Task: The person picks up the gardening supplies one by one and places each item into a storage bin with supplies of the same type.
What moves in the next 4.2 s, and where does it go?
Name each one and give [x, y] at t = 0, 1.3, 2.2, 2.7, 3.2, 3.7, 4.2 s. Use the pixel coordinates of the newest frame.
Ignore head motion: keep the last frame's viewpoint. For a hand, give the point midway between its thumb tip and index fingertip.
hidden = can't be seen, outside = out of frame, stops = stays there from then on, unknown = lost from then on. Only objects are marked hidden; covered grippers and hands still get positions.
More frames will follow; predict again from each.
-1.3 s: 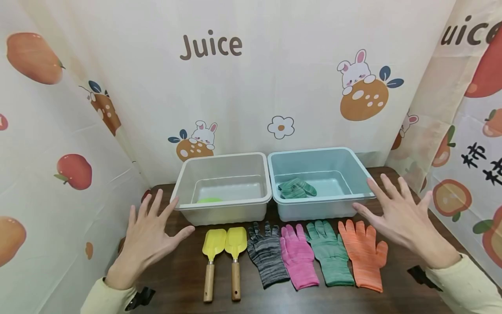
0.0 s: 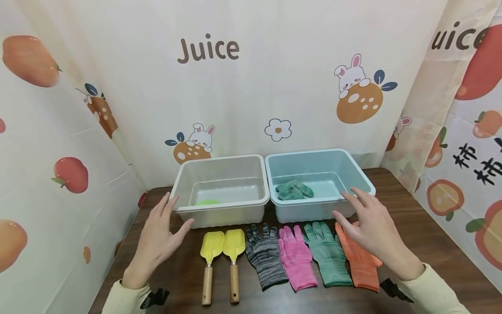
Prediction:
right hand: [340, 207] [294, 234] [266, 258] [256, 264] [246, 269] [238, 278] [232, 282]

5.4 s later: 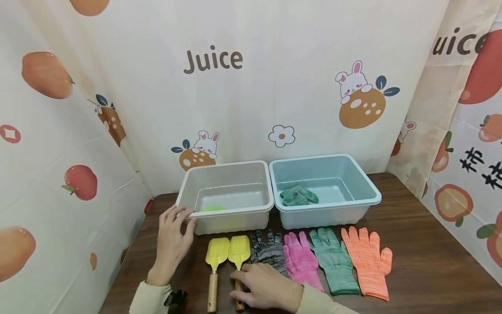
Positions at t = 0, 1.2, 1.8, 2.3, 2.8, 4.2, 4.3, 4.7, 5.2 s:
yellow shovel with darker wooden handle: [238, 266] [237, 261] [232, 263] [225, 262] [224, 260] [229, 248] [229, 249] [230, 245] [231, 241]
right hand: [229, 290] [230, 282] [233, 279] [236, 268] [236, 263] [242, 249] [242, 249] [244, 246] [247, 242]

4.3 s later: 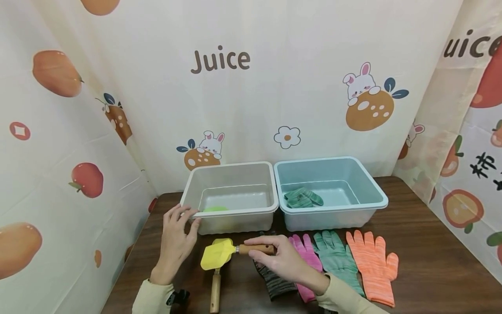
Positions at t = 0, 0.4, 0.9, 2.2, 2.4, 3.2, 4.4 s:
yellow shovel with darker wooden handle: [233, 249] [234, 246] [236, 242] [239, 224] [240, 219] [235, 206] [233, 175]
right hand: [246, 251] [248, 247] [251, 243] [254, 224] [254, 220] [249, 206] [244, 174]

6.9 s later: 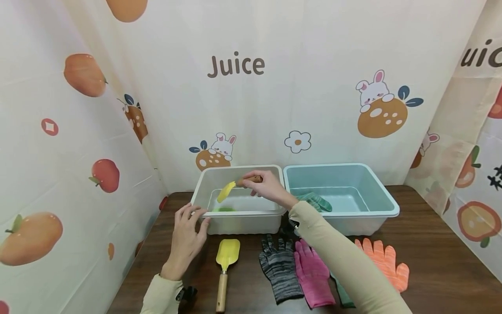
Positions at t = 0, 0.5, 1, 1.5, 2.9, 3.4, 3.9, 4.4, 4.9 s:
yellow shovel with darker wooden handle: [235, 184] [237, 191] [244, 202] stops
right hand: [242, 181] [244, 179] [245, 179] [245, 180] [244, 190] [242, 198] [240, 205] [234, 217] [227, 232]

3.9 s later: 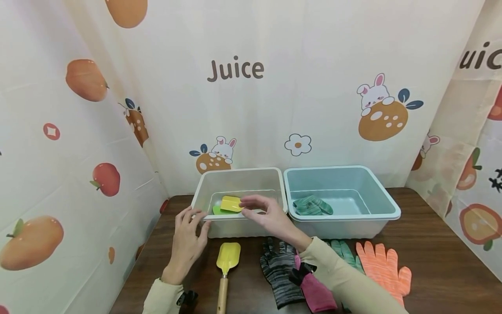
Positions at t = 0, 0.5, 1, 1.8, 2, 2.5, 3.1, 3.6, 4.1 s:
right hand: [240, 208] [234, 220] [227, 235] [224, 255] [224, 260] [225, 272] [220, 284] [216, 293] [218, 295]

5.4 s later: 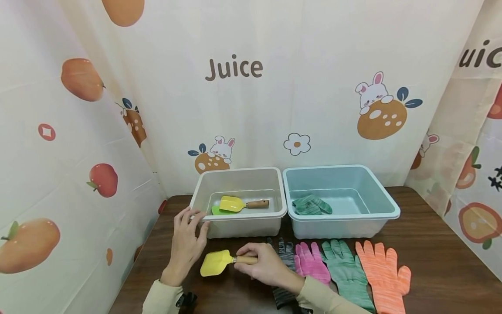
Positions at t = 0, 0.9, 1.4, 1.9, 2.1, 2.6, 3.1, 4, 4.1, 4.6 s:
yellow shovel with lighter wooden handle: [233, 260] [233, 258] [234, 253] [237, 249] [236, 249] [239, 239] [239, 236] [241, 223] [242, 221] [242, 214]
right hand: [234, 265] [234, 263] [235, 258] [238, 254] [238, 253] [242, 245] [241, 242] [246, 229] [247, 226] [246, 219]

